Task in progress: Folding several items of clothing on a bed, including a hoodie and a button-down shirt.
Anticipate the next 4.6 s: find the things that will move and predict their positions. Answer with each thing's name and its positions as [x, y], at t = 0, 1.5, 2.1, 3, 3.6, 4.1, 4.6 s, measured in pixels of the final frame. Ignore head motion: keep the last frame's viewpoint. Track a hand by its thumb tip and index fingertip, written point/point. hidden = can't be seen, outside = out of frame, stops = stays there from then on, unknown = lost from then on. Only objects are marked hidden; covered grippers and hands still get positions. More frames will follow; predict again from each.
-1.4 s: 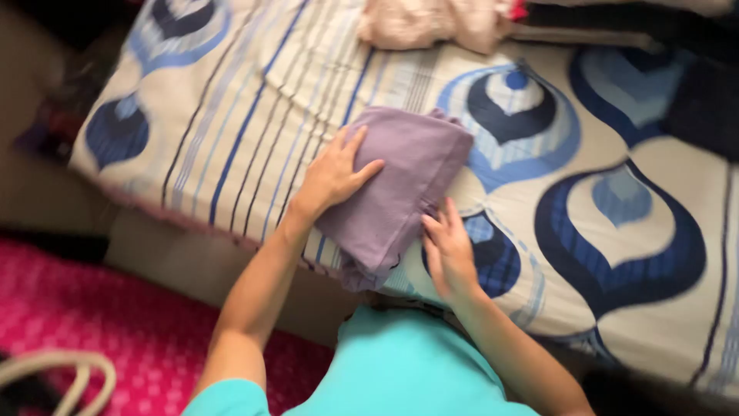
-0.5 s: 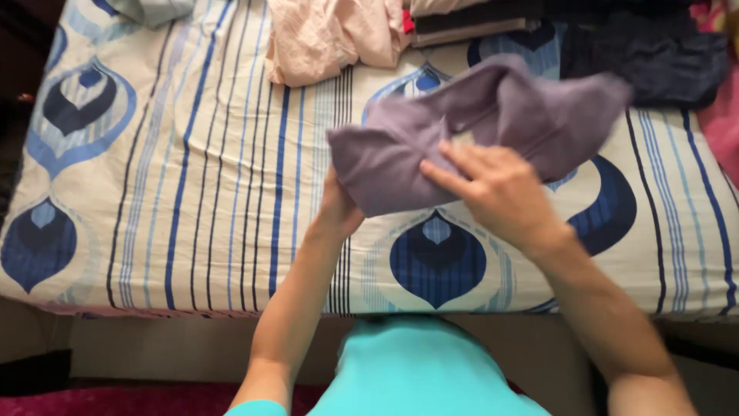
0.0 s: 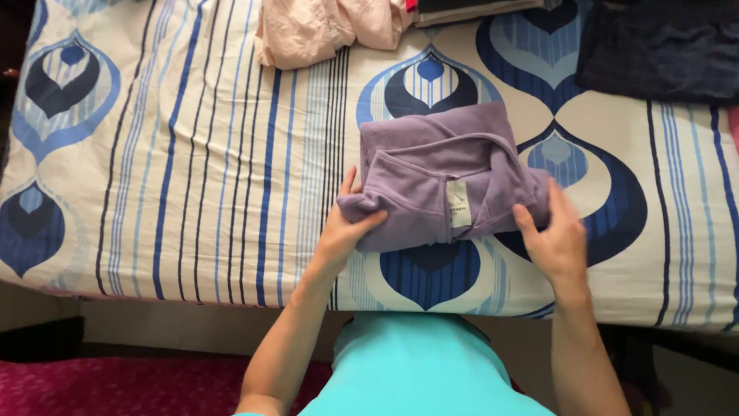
purple hoodie: [445, 179] outside outside hidden hidden hidden hidden
light blue printed sweatshirt: outside outside outside outside outside [350, 90] [445, 151]
right hand: [516, 207]/[552, 175] outside outside [323, 109]/[310, 91] [308, 132]/[301, 123] [384, 78]/[361, 50] unknown

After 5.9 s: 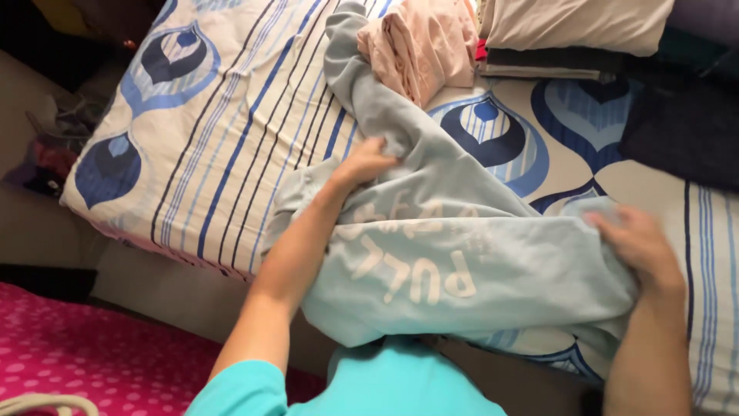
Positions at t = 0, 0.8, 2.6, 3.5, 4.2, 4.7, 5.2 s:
light blue printed sweatshirt: [445, 237] [458, 186] [433, 223] [437, 235] [437, 198] [408, 199] [408, 195]
left hand: [387, 144]/[367, 134] [341, 211]/[309, 178] [218, 262]/[242, 257] [266, 318]/[272, 329] [292, 197]/[307, 198] [290, 154]/[321, 150] [304, 148]/[344, 138]
right hand: [592, 222]/[603, 221] [650, 247]/[656, 256] [721, 291]/[712, 292] [659, 338]/[659, 336] [603, 231]/[613, 224] [357, 244]/[353, 232] [495, 216]/[482, 199]

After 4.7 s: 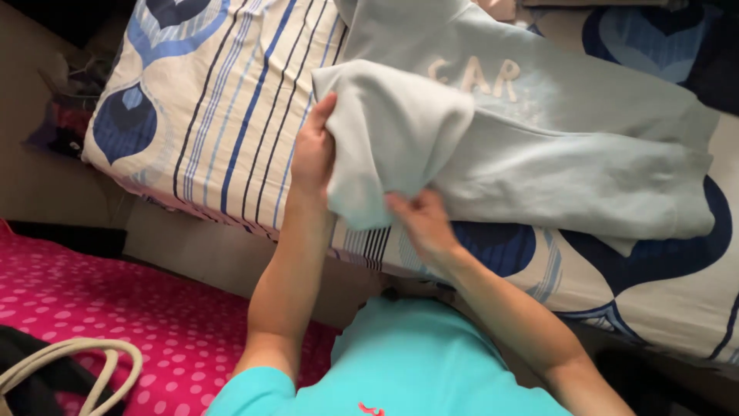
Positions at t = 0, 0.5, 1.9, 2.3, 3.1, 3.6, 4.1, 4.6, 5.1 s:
light blue printed sweatshirt: [491, 133] [488, 127] [508, 132] [494, 138] [494, 139] [485, 138] [485, 197] [474, 214] [478, 188]
left hand: [329, 97]/[362, 92] [344, 90]/[387, 77] [320, 159]/[321, 146] [340, 193]/[357, 164] [470, 171]/[466, 128] [410, 156]/[396, 128] [351, 310]/[377, 297] [350, 238]/[350, 228] [470, 226]/[474, 187]
right hand: [397, 197]/[392, 185] [559, 163]/[543, 144] [732, 192]/[720, 222] [683, 208]/[682, 216] [541, 179]/[563, 143] [604, 201]/[634, 184] [653, 364]/[641, 327] [668, 310]/[661, 280] [523, 212]/[530, 181]

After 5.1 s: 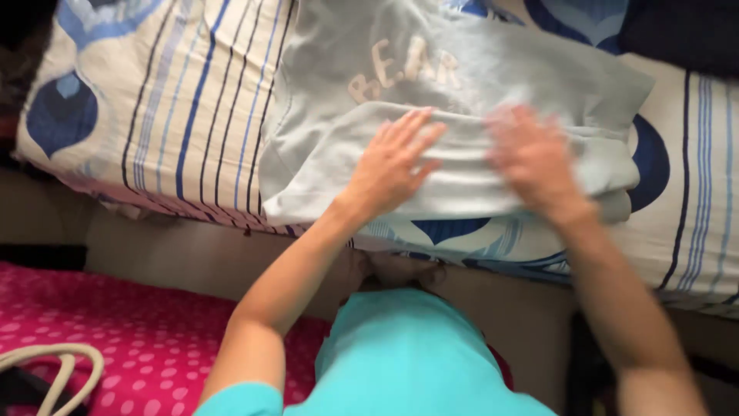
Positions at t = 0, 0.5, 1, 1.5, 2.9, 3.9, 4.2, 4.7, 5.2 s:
light blue printed sweatshirt: [445, 127] [445, 116] [450, 129] [435, 142] [424, 123] [457, 122] [466, 114] [468, 124] [473, 133]
left hand: [439, 164]/[440, 124] [369, 149]/[358, 108] outside [277, 101]/[280, 72] [277, 57]/[280, 44] [422, 122]/[438, 55] [421, 126]/[445, 68] [390, 137]/[430, 70] [419, 137]/[452, 84]
right hand: [490, 149]/[494, 117] [584, 138]/[602, 116] [570, 47]/[584, 37] [602, 122]/[601, 121] outside [664, 6]/[656, 18] outside outside [699, 92]/[704, 87]

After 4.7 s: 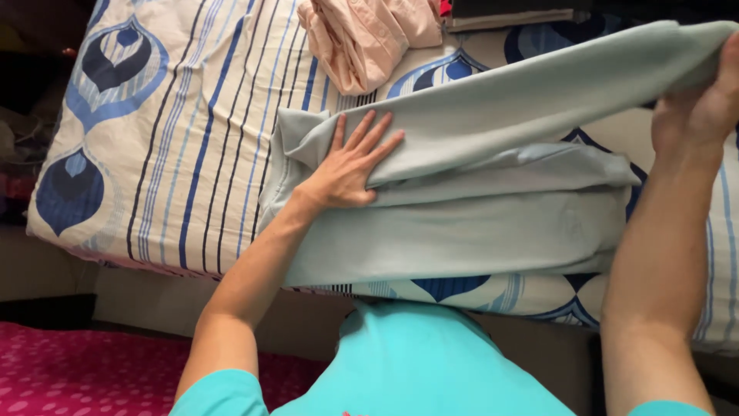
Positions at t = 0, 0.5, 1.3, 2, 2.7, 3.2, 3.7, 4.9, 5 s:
light blue printed sweatshirt: [445, 179] [450, 188] [431, 187] [415, 192] [435, 190] [369, 180] [378, 177] [380, 186] [375, 183]
left hand: [369, 197]/[402, 133] [395, 199]/[422, 148] [336, 130]/[319, 99] [545, 262]/[585, 205] [560, 256]/[565, 199] [412, 214]/[399, 184] [442, 226]/[423, 201] [481, 254]/[487, 243] [483, 260]/[489, 247]
right hand: [731, 58]/[713, 34] [673, 136]/[677, 131] [553, 142]/[576, 117] [639, 203]/[642, 184] [550, 165]/[538, 140] [402, 158]/[394, 140] [422, 142]/[436, 138] [498, 156]/[499, 135] [496, 133]/[497, 129]

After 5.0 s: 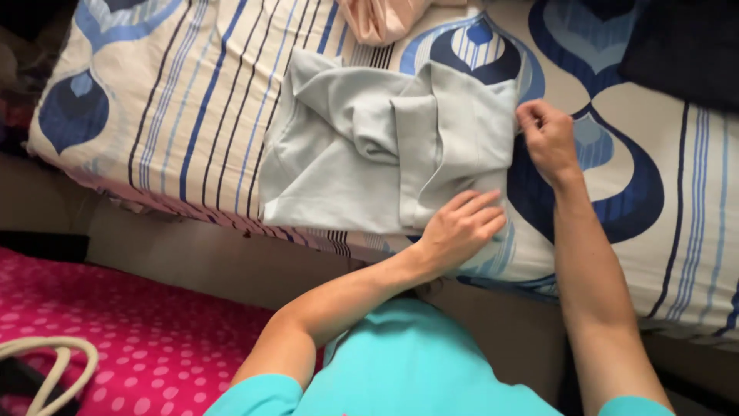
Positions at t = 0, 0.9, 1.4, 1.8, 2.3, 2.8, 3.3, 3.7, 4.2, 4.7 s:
light blue printed sweatshirt: [393, 150] [400, 157] [400, 162] [397, 156] [403, 153] [403, 156] [407, 159] [358, 143] [346, 151] [343, 139]
left hand: [491, 234]/[498, 223] [480, 243]/[480, 238] [483, 284]/[487, 277] [482, 273]/[475, 269] [467, 222]/[450, 226] [497, 264]/[518, 232] [492, 247]/[496, 233] [340, 211]/[344, 199] [308, 98]/[285, 88] [290, 59]/[285, 61]
right hand: [518, 116]/[518, 113] [519, 109]/[526, 113] [543, 88]/[552, 92] [518, 64]/[525, 80] [439, 115]/[451, 91] [506, 108]/[502, 84] [519, 111]/[541, 72] [390, 35]/outside [386, 118]/[407, 129] [404, 195]/[415, 212]

